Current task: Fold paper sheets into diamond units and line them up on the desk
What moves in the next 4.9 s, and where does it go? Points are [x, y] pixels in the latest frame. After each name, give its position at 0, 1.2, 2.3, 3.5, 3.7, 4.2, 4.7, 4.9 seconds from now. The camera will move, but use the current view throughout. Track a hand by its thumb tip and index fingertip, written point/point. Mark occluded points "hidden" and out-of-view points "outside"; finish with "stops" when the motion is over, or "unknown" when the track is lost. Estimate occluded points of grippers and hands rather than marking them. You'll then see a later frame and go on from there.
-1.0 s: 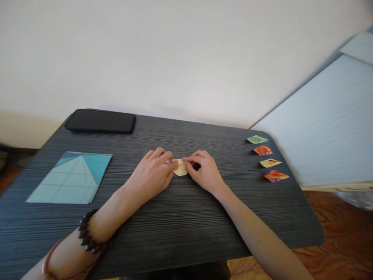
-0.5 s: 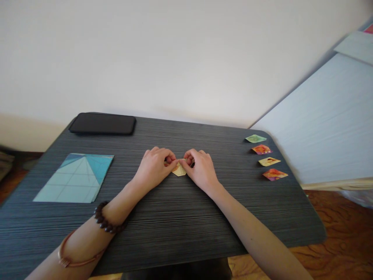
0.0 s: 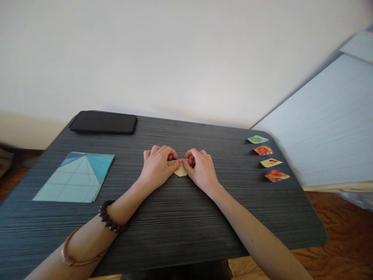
yellow folded paper: [181, 168] [180, 166] [182, 165] [183, 159] [182, 156] stops
left hand: [179, 161]/[175, 160] [162, 161]/[173, 158] [174, 162]/[175, 160] [177, 158]/[179, 155] [176, 157]/[178, 156] [174, 162]/[178, 161] [173, 161]/[174, 161] [172, 159]/[169, 160]
right hand: [185, 161]/[186, 161] [187, 160]/[186, 160] [204, 159]/[195, 152] [192, 159]/[189, 149] [192, 158]/[188, 157] [192, 161]/[188, 160] [193, 160]/[193, 161] [193, 159]/[194, 160]

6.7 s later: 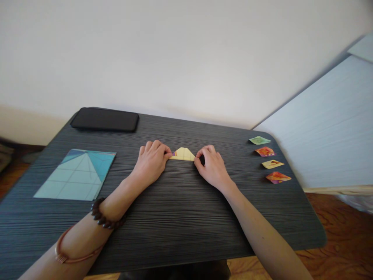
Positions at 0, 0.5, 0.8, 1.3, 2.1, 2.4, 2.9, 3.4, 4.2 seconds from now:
left hand: [171, 154]/[169, 155] [169, 158]/[183, 159] [168, 157]/[182, 159] [174, 158]/[180, 162] [174, 158]/[181, 161] [177, 160]/[181, 160] [180, 158]/[180, 157] [173, 157]/[180, 156] [163, 158]/[176, 153]

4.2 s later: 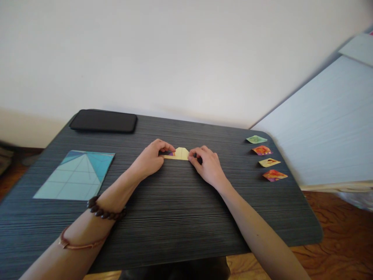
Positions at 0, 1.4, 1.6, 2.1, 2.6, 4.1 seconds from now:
left hand: [160, 158]/[174, 153] [181, 161]/[178, 159] [177, 161]/[179, 158] [176, 158]/[177, 155] stops

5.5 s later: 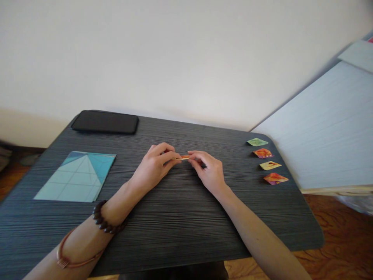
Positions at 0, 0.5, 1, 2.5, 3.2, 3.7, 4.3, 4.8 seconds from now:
yellow folded paper: [183, 158] [183, 158] [180, 154] [174, 167] [163, 179] [165, 178] [169, 167] [170, 168]
left hand: [178, 159]/[180, 158] [176, 160]/[184, 157] [177, 159]/[177, 149] [183, 165]/[185, 163] [180, 169]/[180, 176] [181, 168]/[179, 174] stops
right hand: [192, 160]/[189, 159] [192, 160]/[188, 159] [194, 158]/[196, 151] [190, 162]/[189, 160] [185, 174]/[182, 171] [185, 175]/[185, 169] [189, 171]/[188, 177] [186, 173]/[187, 177]

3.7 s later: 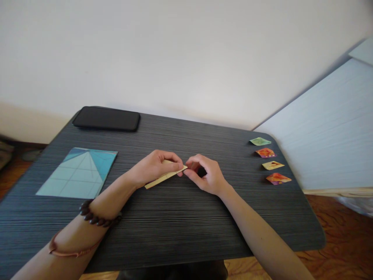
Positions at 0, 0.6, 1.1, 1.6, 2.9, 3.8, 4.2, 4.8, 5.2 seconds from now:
yellow folded paper: [167, 176] [172, 165] [172, 166] [171, 165] [198, 159] [197, 159] stops
left hand: [184, 166]/[181, 173] [184, 167]/[186, 170] [183, 168]/[183, 171] [184, 168]/[184, 170] [182, 157]/[178, 156] [179, 155]/[179, 153] [179, 156]/[180, 152] [179, 158]/[179, 157] [179, 159]/[179, 157]
right hand: [187, 173]/[187, 167] [191, 170]/[190, 176] [189, 172]/[189, 176] [190, 173]/[188, 176] [193, 162]/[192, 159] stops

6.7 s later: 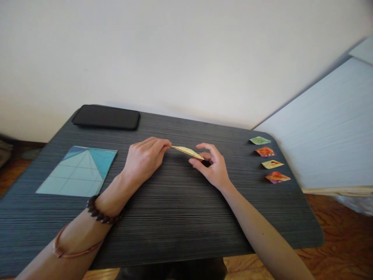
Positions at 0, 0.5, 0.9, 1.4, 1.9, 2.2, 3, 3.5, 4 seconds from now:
yellow folded paper: [187, 152] [187, 148] [185, 150] [186, 150] [185, 150] [186, 152] [187, 147] [179, 154] [183, 159]
left hand: [167, 148]/[170, 146] [172, 144]/[171, 143] [172, 144]/[172, 144] [171, 142]/[170, 143] [173, 143]/[174, 140] [176, 146]/[178, 146] [177, 141]/[176, 137] [178, 144]/[179, 145] [182, 151]/[186, 145]
right hand: [192, 162]/[198, 148] [204, 152]/[202, 149] [204, 150]/[200, 149] [204, 149]/[201, 148] [203, 150]/[201, 150] [203, 149]/[199, 152] [203, 150]/[201, 151] [187, 167]/[187, 166] [187, 166]/[187, 169]

